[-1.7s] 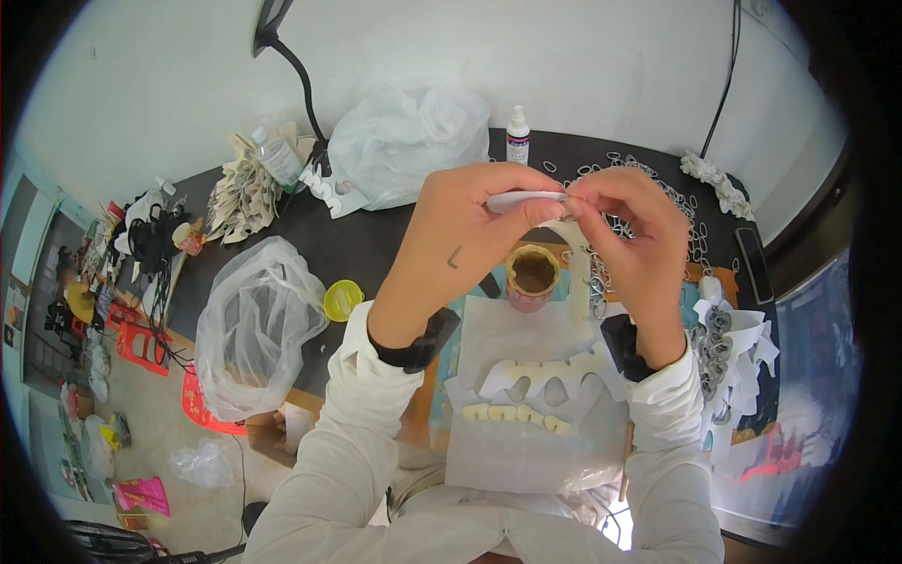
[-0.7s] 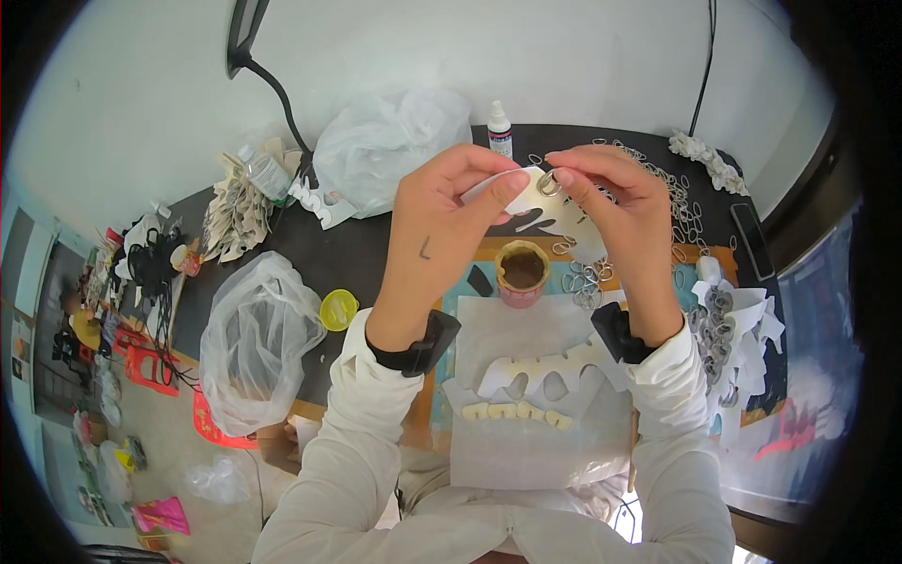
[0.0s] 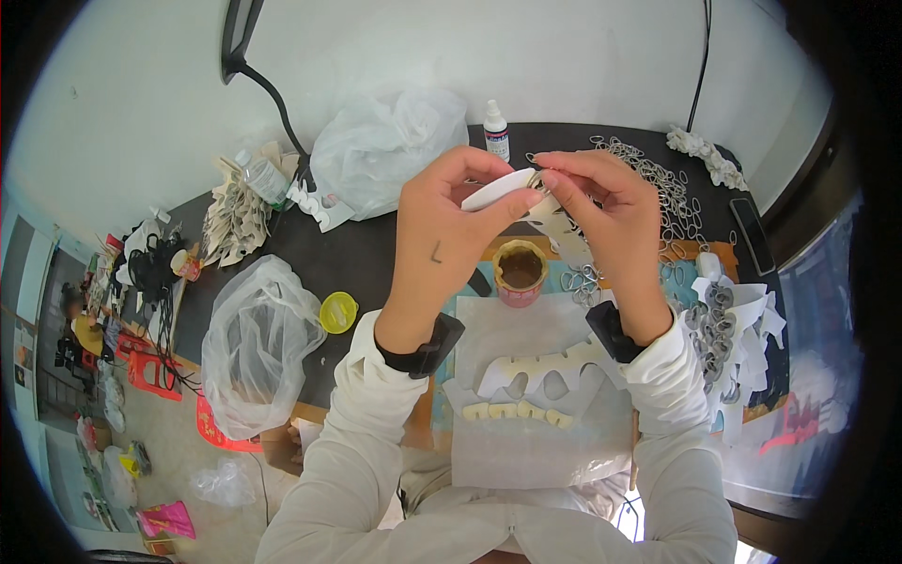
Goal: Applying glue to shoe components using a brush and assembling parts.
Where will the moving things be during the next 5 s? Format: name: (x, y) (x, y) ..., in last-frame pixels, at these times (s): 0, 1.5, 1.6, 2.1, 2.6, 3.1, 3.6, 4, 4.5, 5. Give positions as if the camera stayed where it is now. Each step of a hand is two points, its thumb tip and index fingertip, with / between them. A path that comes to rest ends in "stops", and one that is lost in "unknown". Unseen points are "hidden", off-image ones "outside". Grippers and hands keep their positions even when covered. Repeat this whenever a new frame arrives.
white scalloped shoe piece: (550, 219) (558, 230) (559, 235) (512, 187) (534, 225) (520, 244) (510, 172) (543, 211) (554, 228) (551, 219)
silver metal ring: (540, 180) (547, 207) (549, 206) (554, 164) hidden hidden hidden (547, 180) (547, 191) (536, 173)
left hand: (531, 193)/(513, 177) (533, 207)/(528, 175) (530, 209)/(528, 183) (539, 184)/(539, 176) (543, 186)/(541, 193) (520, 184)/(518, 197) (506, 162)/(507, 163) (533, 176)/(532, 180) (527, 177)/(522, 190) (530, 183)/(510, 189)
right hand: (549, 176)/(547, 152) (557, 201)/(561, 194) (560, 200)/(559, 197) (571, 194)/(569, 174) (571, 196)/(570, 188) (553, 217)/(545, 210) (550, 214)/(565, 199) (559, 196)/(566, 177) (570, 196)/(569, 194) (555, 206)/(567, 192)

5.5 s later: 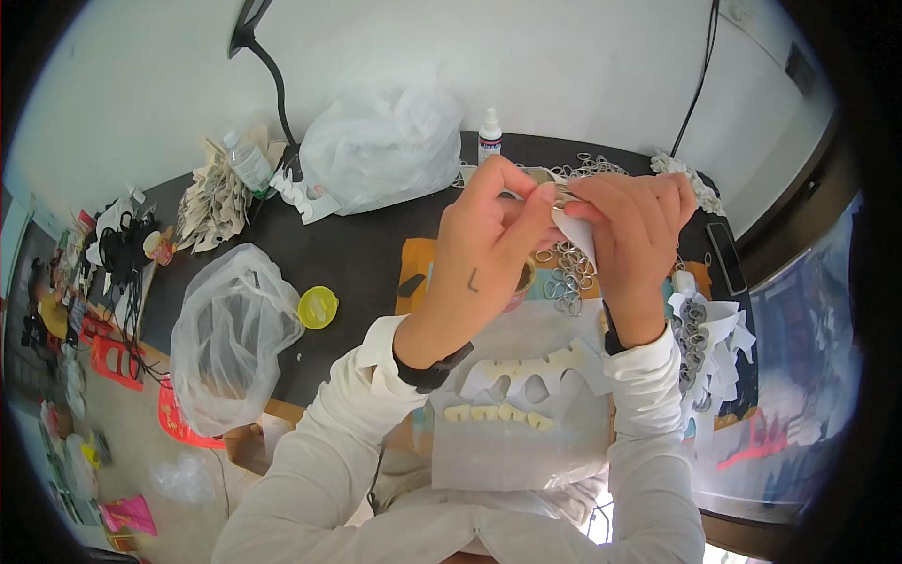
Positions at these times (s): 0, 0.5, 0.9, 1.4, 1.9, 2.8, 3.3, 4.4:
white scalloped shoe piece: (572, 226) (553, 201) (533, 199) (561, 229) (545, 192) (554, 231) (547, 223) (571, 152)
silver metal ring: (560, 195) (549, 187) (517, 164) (554, 197) (529, 181) (547, 194) (542, 192) (558, 158)
left hand: (550, 196)/(534, 203) (528, 179)/(513, 187) (496, 158)/(484, 165) (541, 189)/(523, 193) (522, 171)/(507, 180) (539, 181)/(530, 192) (530, 180)/(516, 192) (548, 158)/(528, 147)
right hand: (576, 211)/(574, 197) (564, 232)/(552, 227) (552, 288)/(566, 277) (573, 208)/(615, 187) (541, 214)/(573, 201) (554, 208)/(570, 192) (554, 204)/(556, 188) (578, 201)/(566, 194)

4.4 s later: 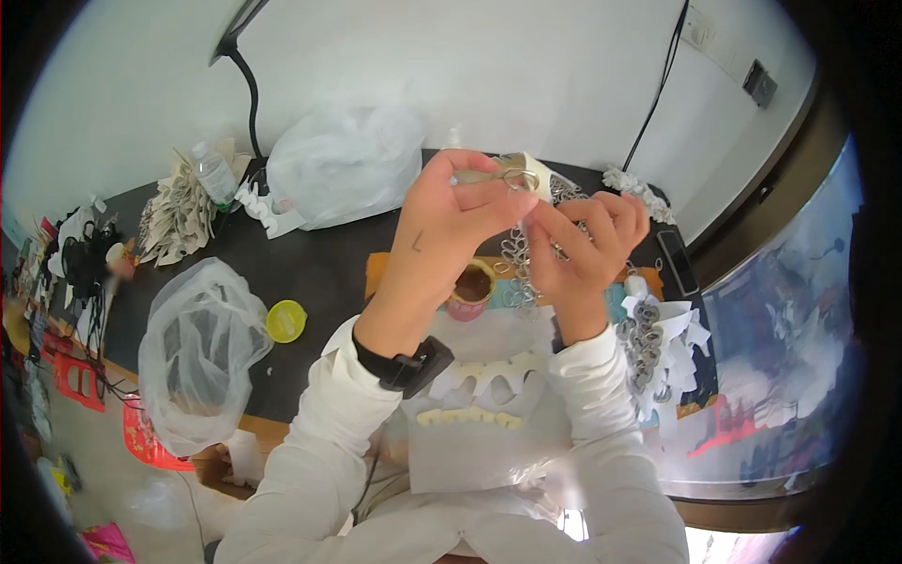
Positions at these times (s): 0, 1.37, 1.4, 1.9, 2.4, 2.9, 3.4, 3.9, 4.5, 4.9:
white scalloped shoe piece: (530, 173) (547, 212) (545, 212) (540, 218) (524, 178) (525, 197) (518, 195) (530, 184) (530, 172) (508, 164)
silver metal ring: (519, 179) (533, 195) (530, 195) (523, 197) (508, 202) hidden hidden hidden hidden (471, 168)
left hand: (510, 179)/(490, 169) (528, 199)/(519, 203) (525, 198)/(516, 202) (523, 213)/(510, 208) (504, 209)/(492, 180) (524, 201)/(492, 179) (514, 200)/(504, 221) (512, 182)/(518, 210) (512, 201)/(503, 188) (507, 175)/(500, 169)
right hand: (535, 216)/(525, 211) (554, 198)/(560, 193) (551, 199)/(557, 194) (545, 198)/(554, 195) (528, 204)/(539, 195) (560, 179)/(567, 170) (503, 237)/(519, 223) (511, 219)/(517, 213) (531, 203)/(527, 198) (531, 201)/(528, 192)

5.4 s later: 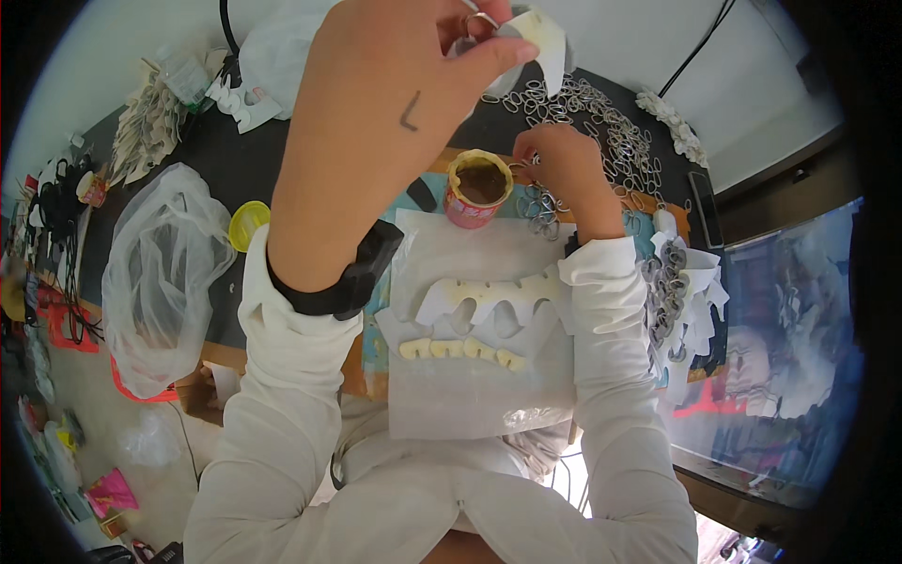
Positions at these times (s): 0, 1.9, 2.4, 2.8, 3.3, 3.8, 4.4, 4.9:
white scalloped shoe piece: (533, 37) (599, 138) (570, 127) (635, 195) (578, 104) (582, 105) (587, 95) (583, 140)
silver metal ring: (482, 24) hidden hidden hidden hidden outside (520, 17) (550, 76)
silver metal ring: hidden hidden hidden hidden hidden (541, 415) (753, 195) (606, 119)
wooden glue brush: hidden (578, 376) (578, 376) (578, 376) (582, 362) (554, 301) (537, 312) (537, 312)
left hand: (526, 46)/(491, 34) (562, 88)/(533, 60) (495, 38)/(475, 21) (536, 42)/(511, 26) (518, 30)/(492, 23) (546, 33)/(515, 19) (538, 47)/(517, 37) (568, 101)/(553, 85)

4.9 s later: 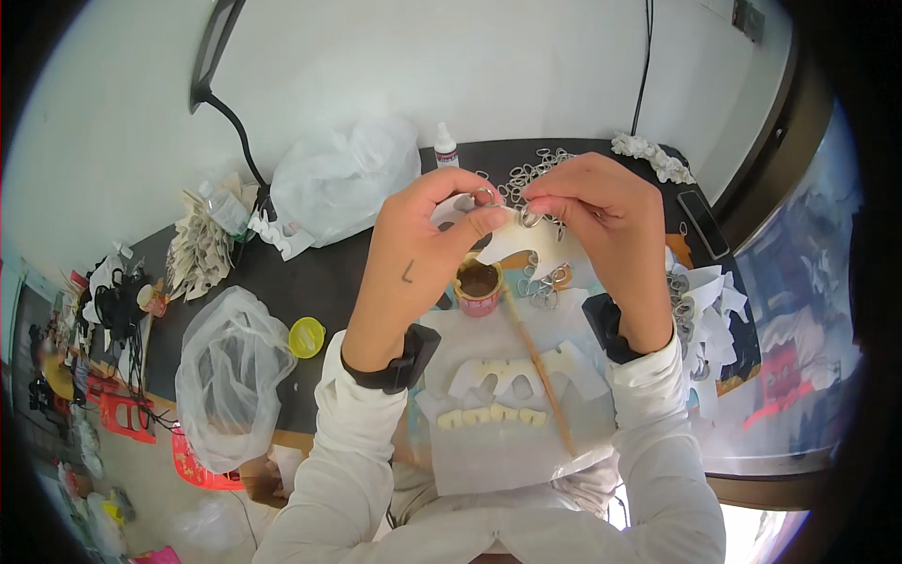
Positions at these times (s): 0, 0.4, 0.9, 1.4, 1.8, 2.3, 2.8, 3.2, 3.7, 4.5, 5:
white scalloped shoe piece: (516, 237) (510, 238) (511, 231) (518, 215) (517, 209) (523, 209) (492, 214) (487, 250) (483, 231) (523, 239) (515, 239)
silver metal ring: (482, 197) (484, 199) (491, 202) (475, 226) (477, 231) (455, 193) (467, 195) hidden hidden (504, 241) hidden
silver metal ring: (528, 214) (518, 223) (515, 215) (522, 222) (528, 228) (514, 191) (509, 181) hidden hidden (513, 198) (503, 195)
left hand: (498, 213)/(487, 201) (503, 212)/(490, 206) (509, 221)/(491, 205) (492, 209)/(480, 201) (496, 221)/(493, 217) (503, 202)/(490, 184) (509, 196)/(504, 193) (507, 194)/(502, 206) (490, 187)/(489, 195) (501, 194)/(492, 203) (491, 184)/(481, 192)
right hand: (541, 205)/(539, 192) (528, 213)/(526, 184) (534, 206)/(523, 165) (554, 185)/(554, 160) (531, 207)/(529, 196) (564, 226)/(559, 208) (539, 199)/(528, 189) (533, 206)/(531, 204) (532, 221)/(530, 216) (527, 211)/(524, 194) (535, 209)/(518, 205)

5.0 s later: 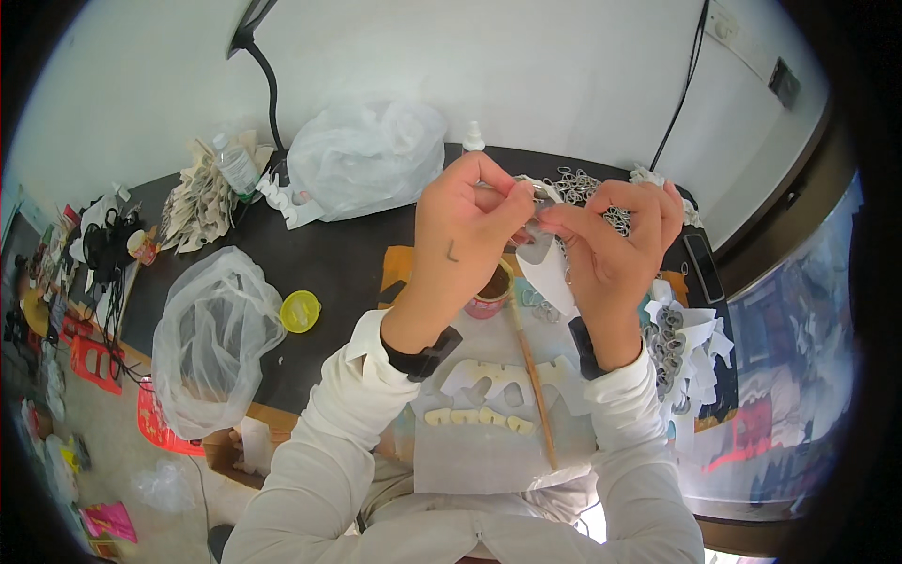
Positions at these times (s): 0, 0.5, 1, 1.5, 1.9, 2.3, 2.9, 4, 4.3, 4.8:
white scalloped shoe piece: (544, 247) (544, 198) (556, 193) (571, 206) (545, 219) (566, 225) (571, 225) (553, 189) (558, 203) (551, 209)
silver metal ring: hidden hidden hidden hidden hidden hidden hidden (538, 232) (538, 250) (531, 264)
silver metal ring: (541, 202) (528, 173) (549, 193) (568, 204) (548, 198) (552, 197) hidden hidden hidden hidden
left hand: (532, 188)/(519, 195) (536, 185)/(512, 163) (544, 199)/(535, 194) (558, 209)/(545, 213) (536, 203)/(521, 198) (549, 206)/(538, 201) (552, 212)/(538, 200) (555, 197)/(548, 202) (548, 200)/(542, 211) (547, 207)/(539, 216)
right hand: (568, 221)/(556, 214) (570, 218)/(557, 207) (560, 202)/(586, 182) (582, 199)/(589, 190) (558, 209)/(575, 201) (569, 195)/(586, 193) (572, 203)/(568, 190) (572, 186)/(588, 159) (550, 216)/(553, 214) (527, 248)/(535, 240)

